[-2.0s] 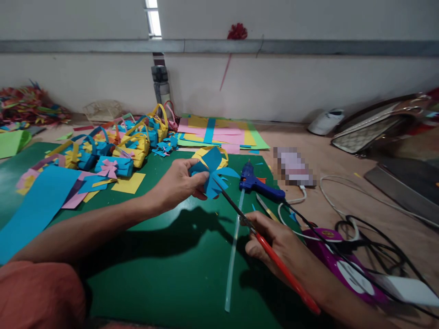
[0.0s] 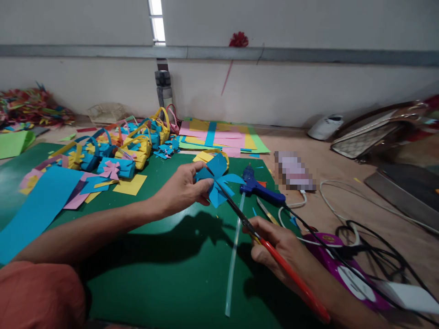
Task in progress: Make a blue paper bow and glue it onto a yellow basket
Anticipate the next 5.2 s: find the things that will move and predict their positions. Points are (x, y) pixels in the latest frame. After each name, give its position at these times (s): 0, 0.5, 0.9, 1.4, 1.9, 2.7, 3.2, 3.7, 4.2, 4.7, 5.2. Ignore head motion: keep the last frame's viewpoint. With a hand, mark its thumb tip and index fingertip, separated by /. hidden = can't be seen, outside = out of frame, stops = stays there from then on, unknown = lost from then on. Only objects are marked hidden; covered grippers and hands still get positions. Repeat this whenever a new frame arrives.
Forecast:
blue paper bow cutout: (217, 180) (217, 180) (217, 180) (216, 179) (205, 158) (218, 175) (218, 182) (223, 198) (218, 191) (226, 199) (226, 208)
scissors with red and yellow handles: (261, 240) (261, 240) (261, 240) (258, 239) (273, 245) (199, 204) (202, 208) stops
left hand: (218, 183)/(216, 181) (217, 184)/(217, 184) (216, 183)/(217, 185) (214, 180)/(214, 182) (204, 162)/(201, 163) (218, 180)/(210, 179) (220, 187)/(216, 185) (226, 200)/(219, 202) (225, 196)/(218, 197) (229, 201)/(223, 207) (232, 209)/(226, 212)
right hand: (245, 243)/(246, 240) (246, 245)/(247, 243) (245, 246)/(246, 243) (244, 261)/(241, 240) (255, 248)/(259, 230) (197, 206)/(189, 197) (227, 204)/(226, 203) (234, 208)/(233, 213) (236, 212)/(234, 218) (232, 208)/(229, 198) (236, 206)/(231, 204)

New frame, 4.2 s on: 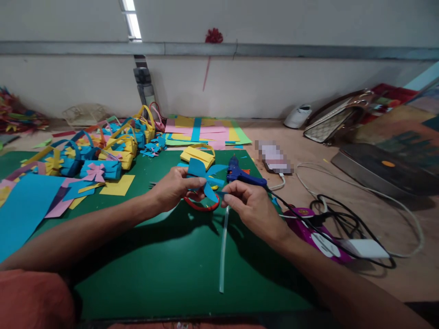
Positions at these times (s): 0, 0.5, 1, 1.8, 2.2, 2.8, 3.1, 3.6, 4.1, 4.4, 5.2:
blue paper bow cutout: (204, 179) (212, 185) (212, 193) (212, 196) (208, 184) (214, 188) (198, 162) (187, 167) (174, 156) (171, 151) (190, 173)
scissors with red and yellow handles: (191, 196) (191, 196) (191, 196) (191, 196) (191, 196) (191, 196) (191, 196) (184, 194) (227, 186) (229, 200) (225, 210)
left hand: (211, 183)/(205, 185) (214, 186)/(210, 193) (217, 192)/(213, 197) (213, 198)/(211, 198) (213, 184)/(208, 185) (216, 191)/(210, 193) (200, 168)/(194, 171) (184, 173)/(175, 178) (172, 163)/(161, 167) (171, 153)/(163, 155) (187, 174)/(182, 175)
right hand: (223, 196)/(221, 202) (218, 193)/(215, 185) (222, 190)/(217, 190) (221, 198)/(221, 204) (222, 194)/(219, 190) (226, 183)/(226, 196) (217, 190)/(214, 188) (198, 198)/(191, 189) (224, 190)/(223, 175) (239, 212)/(225, 197) (217, 222)/(217, 213)

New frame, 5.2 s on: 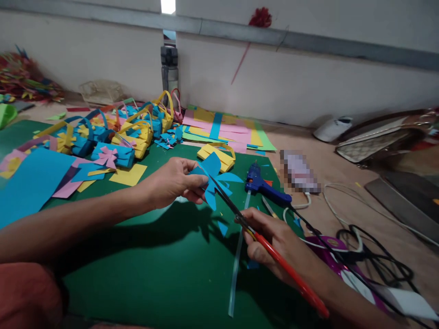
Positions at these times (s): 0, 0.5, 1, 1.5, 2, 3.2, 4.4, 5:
blue paper bow cutout: (214, 179) (214, 180) (214, 181) (214, 181) (214, 182) (215, 182) (215, 176) (225, 204)
scissors with red and yellow handles: (253, 233) (252, 232) (254, 233) (253, 233) (253, 234) (253, 233) (286, 219) (278, 219)
left hand: (210, 180)/(204, 180) (214, 182)/(207, 185) (213, 182)/(208, 186) (213, 183)/(208, 185) (213, 184)/(208, 186) (212, 184)/(208, 185) (217, 178)/(207, 179) (230, 205)/(225, 209)
right hand: (238, 243)/(237, 230) (237, 239)/(239, 233) (236, 237)/(231, 231) (237, 238)/(233, 234) (236, 237)/(229, 230) (235, 241)/(229, 228) (256, 221)/(257, 201) (239, 213)/(244, 189)

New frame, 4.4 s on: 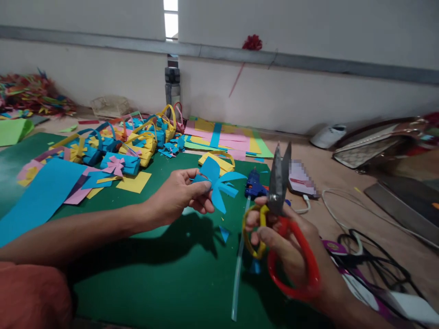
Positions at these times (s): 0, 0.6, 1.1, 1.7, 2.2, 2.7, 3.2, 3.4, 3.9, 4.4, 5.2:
blue paper bow cutout: (215, 182) (225, 207) (222, 215) (226, 203) (217, 187) (214, 180) (217, 189) (217, 188) (214, 188) (214, 187) (219, 185)
scissors with red and yellow handles: (276, 218) (266, 214) (261, 214) (265, 210) (275, 223) (267, 250) (255, 240) (254, 240) (255, 242) (255, 242) (261, 241)
left hand: (217, 183)/(208, 185) (229, 208)/(225, 212) (229, 206)/(222, 205) (230, 213)/(222, 217) (221, 194)/(214, 196) (217, 187)/(211, 189) (216, 196)/(211, 201) (217, 194)/(211, 199) (217, 193)/(212, 198) (216, 194)/(213, 198) (220, 194)/(218, 197)
right hand: (253, 222)/(254, 204) (238, 216)/(242, 193) (238, 219)/(240, 197) (238, 210)/(246, 193) (272, 224)/(254, 205) (254, 258)/(249, 251) (241, 252)/(238, 242) (242, 249)/(240, 242) (238, 250)/(238, 239) (241, 251)/(238, 238) (254, 250)/(239, 238)

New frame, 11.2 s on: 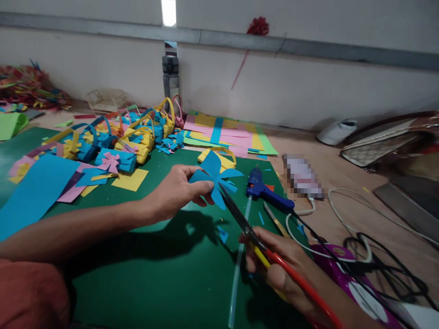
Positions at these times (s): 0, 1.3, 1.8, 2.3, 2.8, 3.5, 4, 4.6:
blue paper bow cutout: (215, 178) (223, 220) (227, 213) (225, 207) (216, 183) (220, 195) (222, 201) (223, 202)
scissors with red and yellow handles: (263, 249) (265, 212) (270, 209) (268, 214) (279, 243) (271, 250) (269, 248) (268, 247)
left hand: (216, 186)/(213, 189) (233, 217)/(223, 214) (228, 221)/(219, 221) (231, 212)/(221, 213) (220, 186)/(213, 188) (228, 197)/(224, 198) (231, 202)/(229, 207) (231, 204)/(229, 208)
right hand: (272, 270)/(245, 256) (241, 224)/(245, 199) (244, 212)/(249, 193) (244, 211)/(248, 198) (287, 250)/(252, 224) (264, 255)/(245, 242) (253, 251)/(242, 240) (251, 249)/(242, 241)

